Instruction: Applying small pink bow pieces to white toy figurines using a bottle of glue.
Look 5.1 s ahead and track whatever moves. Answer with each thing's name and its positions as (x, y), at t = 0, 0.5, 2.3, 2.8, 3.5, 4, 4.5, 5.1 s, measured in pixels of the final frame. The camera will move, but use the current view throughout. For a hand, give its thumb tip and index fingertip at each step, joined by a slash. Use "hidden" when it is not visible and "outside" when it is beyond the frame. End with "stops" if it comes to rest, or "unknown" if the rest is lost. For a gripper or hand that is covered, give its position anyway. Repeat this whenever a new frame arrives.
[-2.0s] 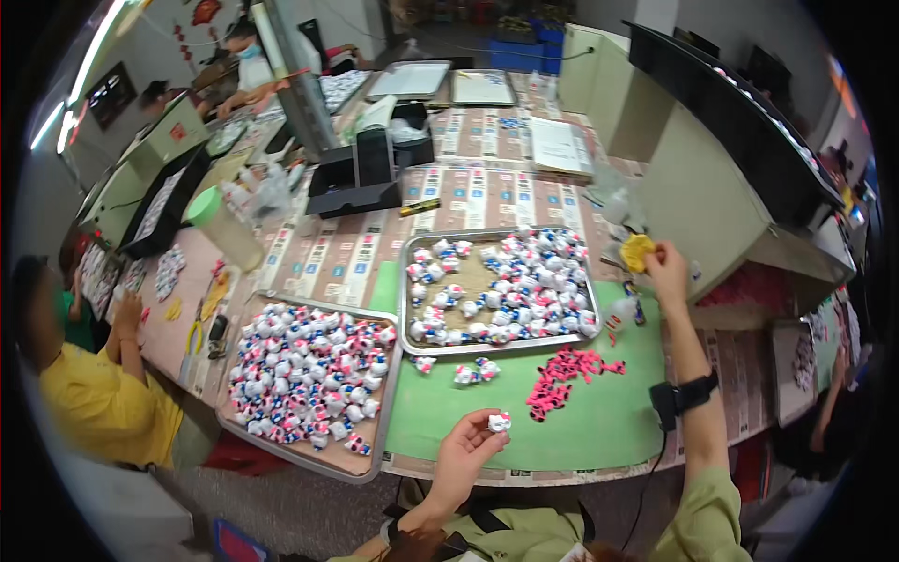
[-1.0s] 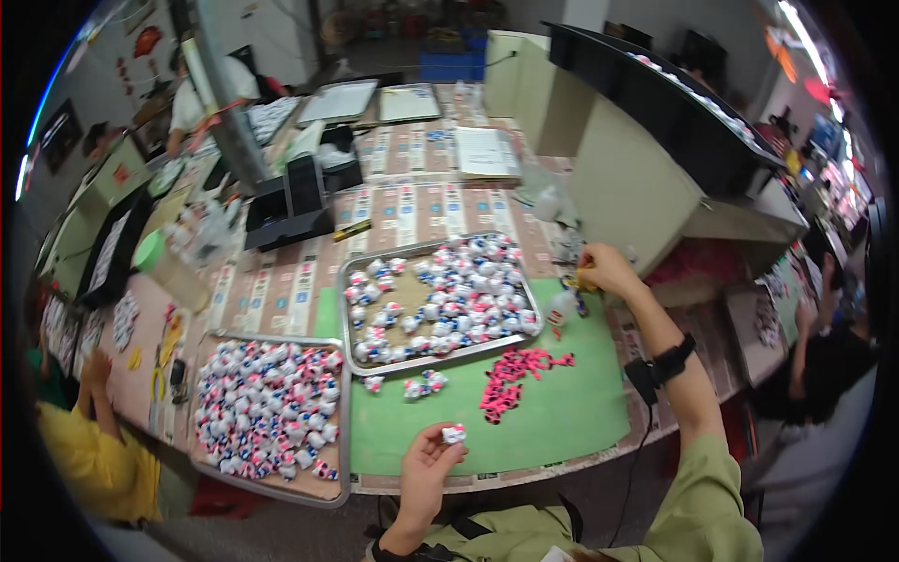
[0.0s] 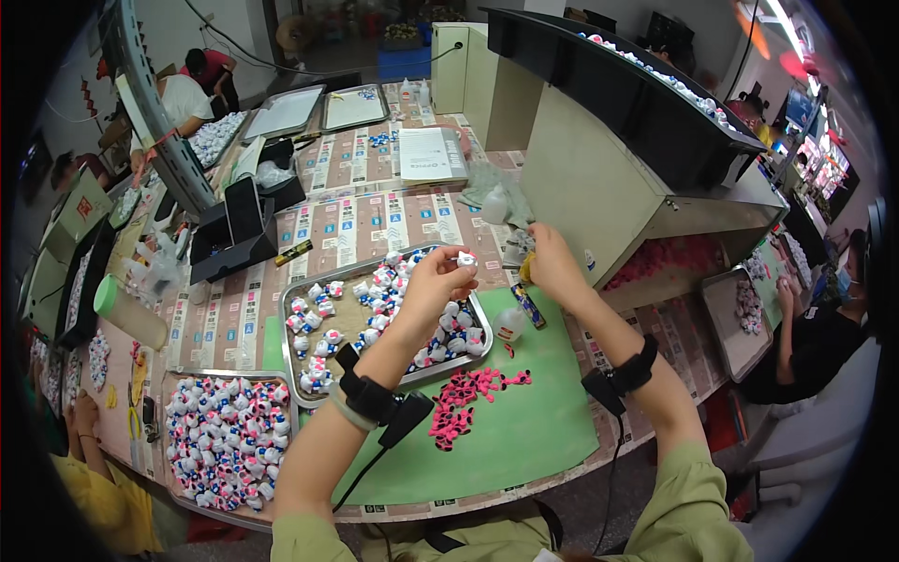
translucent glue bottle: (510, 325) (510, 325) (543, 373) (521, 480) (512, 478) (511, 479) (562, 404) (550, 391)
white cat figurine: (466, 261) (497, 254) (432, 464) (436, 467) (432, 465) (434, 466) (404, 458) (415, 464)
left hand: (472, 268)/(469, 253) (501, 270)/(500, 249) (446, 481)/(430, 448) (444, 484)/(434, 453) (441, 483)/(428, 449) (442, 484)/(429, 450) (414, 474)/(399, 445) (421, 479)/(409, 451)
right hand: (531, 253)/(528, 232) (526, 256)/(525, 253) (553, 374)/(538, 352) (536, 497)/(556, 450) (509, 500)/(538, 457) (505, 503)/(534, 460) (564, 411)/(579, 392) (477, 431)/(475, 416)

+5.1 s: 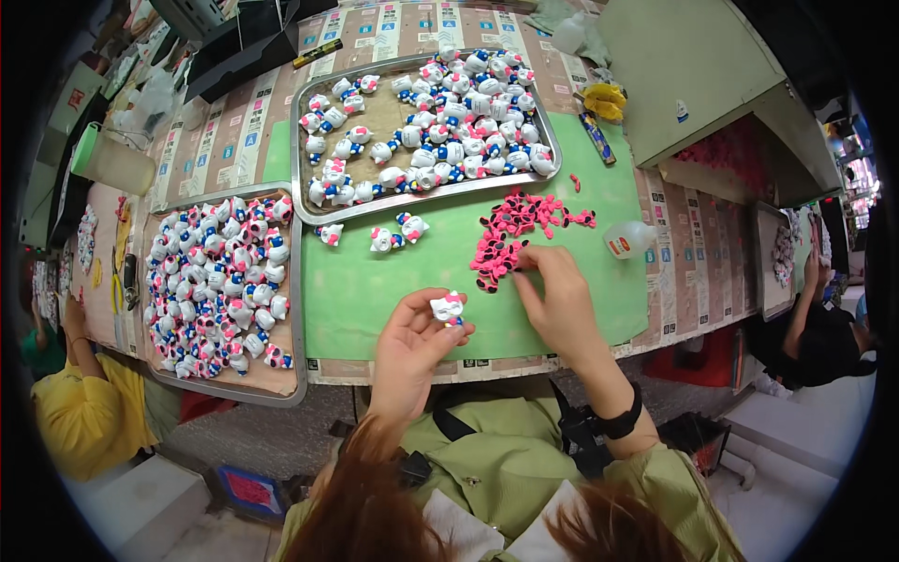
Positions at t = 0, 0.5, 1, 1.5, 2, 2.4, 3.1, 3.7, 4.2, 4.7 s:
translucent glue bottle: (631, 240) (631, 240) (631, 240) (631, 240) (631, 240) (631, 240) (631, 240) (631, 240) (631, 240) (652, 258)
white cat figurine: (448, 309) (449, 315) (475, 320) (484, 334) (496, 353) (500, 351) (486, 342) (474, 346) hidden hidden
white cat figurine: (330, 233) (330, 233) (330, 233) (330, 233) (330, 233) (330, 233) (330, 233) (330, 233) (350, 252) (370, 271)
small pink and black piece: hidden (508, 291) (493, 325) (483, 341) (494, 361) (498, 360) hidden hidden hidden hidden
left hand: (454, 331)/(442, 290) (456, 335)/(446, 299) (478, 340)/(473, 300) (483, 351)/(483, 310) (493, 366)/(496, 341) (493, 368)/(499, 339) (473, 336)/(495, 314) (459, 331)/(474, 319) (352, 256)/(339, 229) (385, 281)/(371, 251)
right hand: (526, 275)/(528, 256) (527, 293)/(522, 285) (520, 337)/(507, 320) (506, 349)/(502, 322) (509, 359)/(504, 338) (511, 357)/(508, 340) (492, 358)/(493, 325) (480, 359)/(484, 325) (639, 252)/(684, 228) (631, 250)/(645, 224)

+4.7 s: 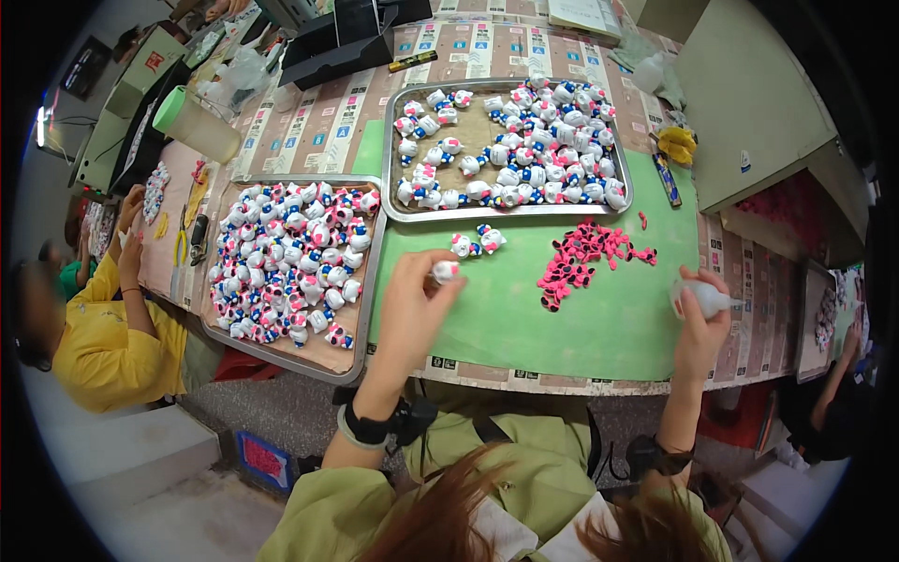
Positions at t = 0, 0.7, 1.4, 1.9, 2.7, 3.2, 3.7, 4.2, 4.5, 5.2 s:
translucent glue bottle: (701, 299) (621, 359) (616, 367) (626, 368) (683, 299) (674, 284) stops
white cat figurine: (444, 273) (532, 323) (536, 329) (532, 328) (509, 315) (496, 315) (505, 324) (519, 329) (531, 342) (542, 373)
small pink and black piece: hidden hidden hidden hidden hidden (546, 301) (542, 307) (523, 334) (531, 353) (540, 382)
left hand: (456, 284)/(448, 254) (536, 343)/(535, 307) (538, 350)/(539, 313) (536, 349)/(536, 312) (519, 338)/(513, 301) (501, 331)/(497, 301) (511, 341)/(509, 310) (522, 348)/(523, 315) (527, 361)/(534, 324) (539, 382)/(543, 358)
right hand: (684, 290)/(700, 267) (603, 384)/(646, 346) (593, 394)/(636, 354) (602, 394)/(644, 355) (674, 308)/(697, 296) (561, 318)/(561, 310) (557, 321)/(553, 311) (548, 355)/(535, 333) (545, 361)/(542, 331) (546, 382)/(553, 362)

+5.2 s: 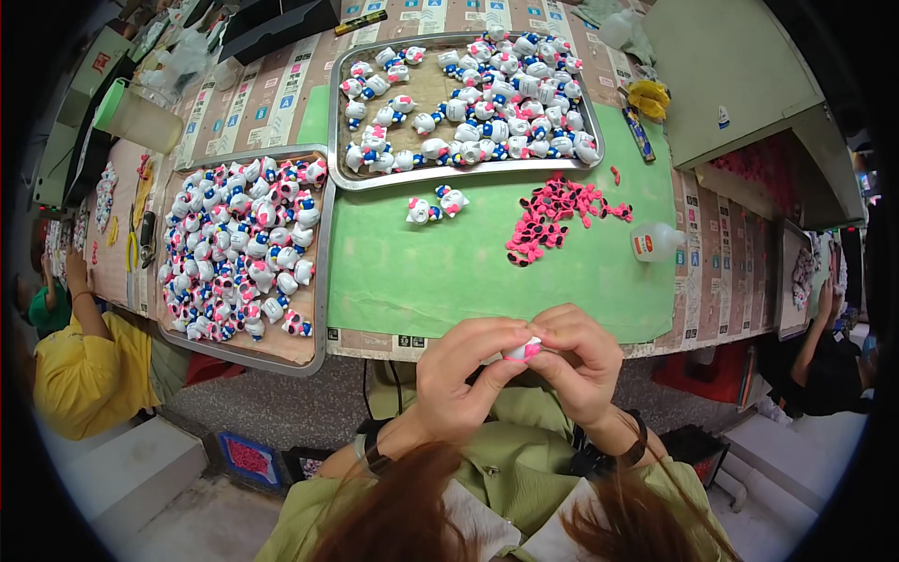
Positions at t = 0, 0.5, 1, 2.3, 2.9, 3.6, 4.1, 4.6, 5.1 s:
translucent glue bottle: (655, 243) (655, 243) (655, 243) (655, 243) (655, 243) (662, 241) (605, 310) (627, 334) (615, 340)
white cat figurine: (524, 348) (527, 335) (524, 318) (500, 303) (481, 279) hidden hidden hidden hidden
white cat figurine: (421, 211) (421, 211) (421, 211) (421, 211) (421, 211) (447, 232) (492, 292) (503, 290) (509, 296)
small pink and black piece: (521, 357) (529, 343) (523, 332) hidden hidden hidden hidden hidden hidden
left hand: (520, 357)/(522, 331) (526, 352)/(528, 312) (510, 327)/(524, 291) (495, 300)/(501, 284) (482, 289)/(479, 260) (452, 250)/(443, 217) (500, 307)/(498, 256) (504, 307)/(506, 266) (511, 317)/(511, 272)
right hand: (527, 357)/(533, 334) (527, 341)/(540, 315) (531, 339)/(540, 305) (510, 327)/(523, 295) (549, 326)/(570, 306) (656, 249)/(666, 226) (590, 327)/(602, 284) (597, 360)/(643, 317) (585, 371)/(630, 322)

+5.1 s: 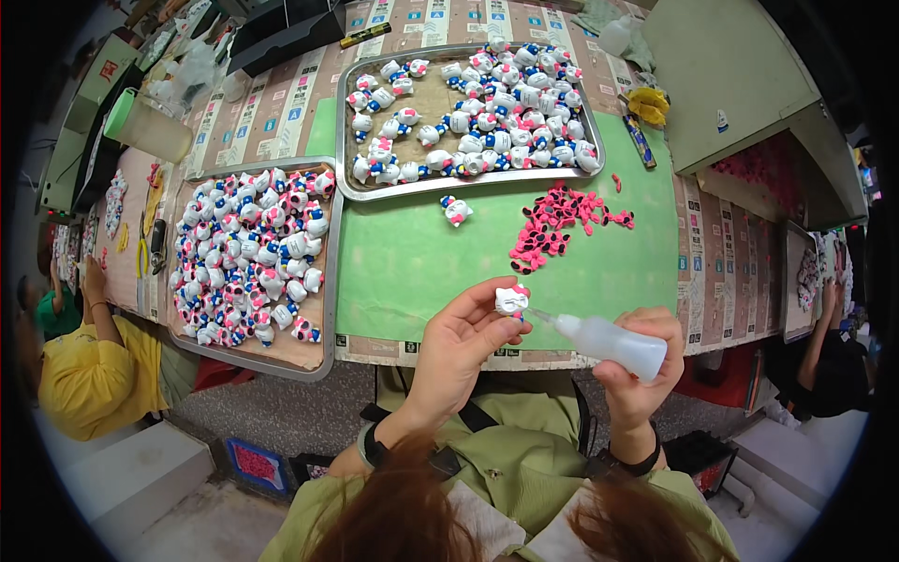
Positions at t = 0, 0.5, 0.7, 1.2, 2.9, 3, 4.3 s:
translucent glue bottle: (614, 344) (621, 343) (623, 339) (621, 339) (664, 250) stops
white cat figurine: (511, 302) (510, 301) (509, 302) (505, 302) (502, 303) (502, 304) (525, 327)
small pink and black piece: hidden hidden hidden hidden (568, 283) (566, 283) (525, 335)
left hand: (514, 323)/(514, 279) (510, 323)/(512, 280) (508, 319)/(511, 280) (505, 323)/(504, 280) (498, 317)/(501, 286) (500, 318)/(503, 287) (521, 340)/(526, 305)
right hand: (586, 375)/(630, 326) (593, 370)/(633, 325) (601, 364)/(639, 322) (609, 356)/(641, 324) (578, 282)/(579, 271) (574, 286)/(575, 276) (550, 341)/(543, 317)

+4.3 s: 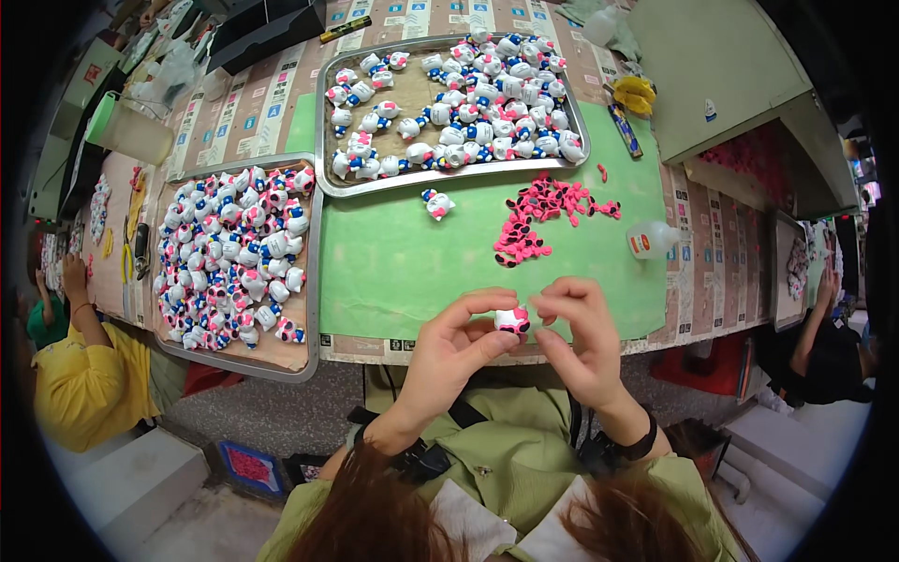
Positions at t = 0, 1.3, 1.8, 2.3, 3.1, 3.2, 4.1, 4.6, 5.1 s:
translucent glue bottle: (652, 240) (652, 240) (652, 240) (652, 240) (628, 286) (604, 308) (595, 344) (610, 337) (605, 337)
white cat figurine: (438, 204) (438, 204) (438, 204) (438, 204) (469, 273) (480, 286) (496, 302) stops
left hand: (508, 335)/(512, 299) (501, 326)/(522, 298) (503, 325)/(522, 304) (286, 228)/(269, 211) (478, 282)/(480, 251) (488, 306)/(488, 266) (501, 327)/(498, 283) (495, 321)/(494, 276) unknown
right hand: (538, 336)/(530, 312) (519, 344)/(531, 318) (517, 344)/(528, 320) (641, 296)/(659, 277) (627, 298)/(629, 253) (597, 331)/(608, 287) (573, 372)/(612, 322) (586, 363)/(627, 319) (583, 364)/(619, 320)

